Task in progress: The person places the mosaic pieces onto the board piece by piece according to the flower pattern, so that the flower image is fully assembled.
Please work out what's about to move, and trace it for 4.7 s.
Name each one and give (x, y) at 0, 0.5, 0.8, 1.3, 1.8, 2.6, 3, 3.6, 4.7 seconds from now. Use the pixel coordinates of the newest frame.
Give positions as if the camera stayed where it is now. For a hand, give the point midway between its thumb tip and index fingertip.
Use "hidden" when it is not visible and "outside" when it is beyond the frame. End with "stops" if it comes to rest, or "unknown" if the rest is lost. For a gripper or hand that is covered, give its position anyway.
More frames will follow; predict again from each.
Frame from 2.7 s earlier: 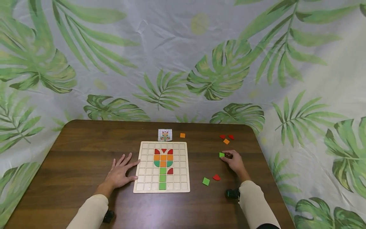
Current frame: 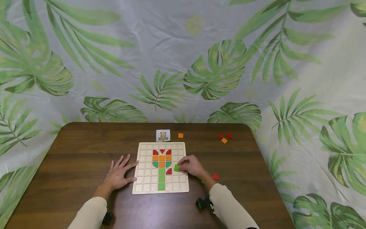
red quarter-circle tile: (216, 177) (216, 177) (216, 177) (216, 177) (215, 176) (215, 176) (214, 176) (215, 175) (208, 170)
right hand: (180, 166) (179, 167) (178, 168) (178, 169) (194, 167) (214, 175) (215, 175) (216, 175) (209, 168)

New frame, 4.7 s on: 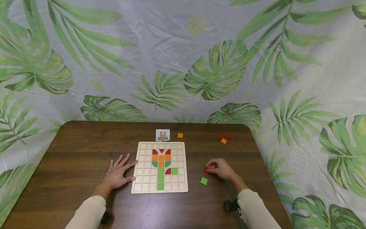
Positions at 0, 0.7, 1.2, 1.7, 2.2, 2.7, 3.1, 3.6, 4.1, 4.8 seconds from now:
red quarter-circle tile: (207, 170) (186, 171) (177, 175) (174, 178) stops
right hand: (208, 168) (188, 170) (180, 173) (178, 176) (177, 176) (176, 177) (176, 177) (186, 172) (203, 177) (205, 180)

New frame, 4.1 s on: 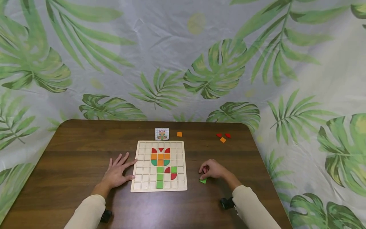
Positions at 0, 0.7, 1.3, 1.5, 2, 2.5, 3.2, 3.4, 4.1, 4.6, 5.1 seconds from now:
green square tile: (203, 181) (203, 178) (203, 176) (203, 176) (203, 175) (196, 172) (162, 166) (153, 167) (145, 170) stops
right hand: (202, 175) (205, 178) (205, 177) (205, 176) (205, 176) (198, 172) (165, 165) (157, 165) (149, 168) stops

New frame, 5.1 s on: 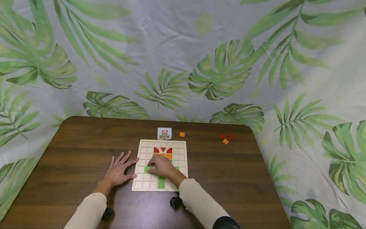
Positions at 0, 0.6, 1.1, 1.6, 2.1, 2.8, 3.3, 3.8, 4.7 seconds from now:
red quarter-circle tile: (222, 136) (222, 136) (222, 136) (222, 136) (222, 136) (221, 137) (221, 136) (213, 141) (186, 151)
right hand: (150, 168) (153, 167) (184, 149) (218, 137) (224, 137) (223, 137) (222, 137) (213, 140) (187, 150)

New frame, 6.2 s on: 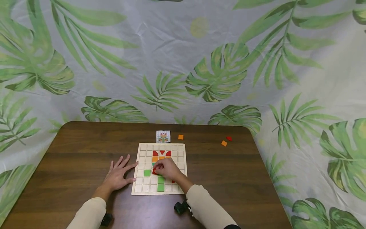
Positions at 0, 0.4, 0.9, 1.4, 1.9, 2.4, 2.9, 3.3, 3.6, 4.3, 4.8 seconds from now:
red quarter-circle tile: (229, 138) (229, 138) (229, 138) (229, 138) (229, 138) (229, 138) (229, 138) (229, 138) (230, 138) (232, 143) (232, 149)
right hand: (157, 169) (157, 169) (156, 171) (156, 171) (160, 168) (198, 147) (228, 139) (231, 137) (230, 139) (233, 144) (232, 149)

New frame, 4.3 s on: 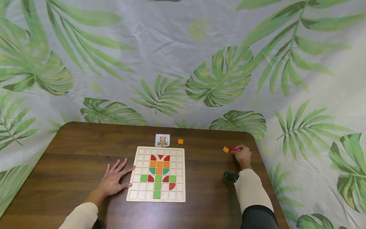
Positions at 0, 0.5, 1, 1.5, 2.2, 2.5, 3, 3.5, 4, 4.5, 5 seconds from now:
red quarter-circle tile: (233, 149) (233, 156) (216, 164) (188, 176) (157, 183) (150, 184) (144, 184) stops
right hand: (235, 150) (233, 155) (217, 164) (191, 173) (160, 180) (153, 181) (149, 181) (146, 182) stops

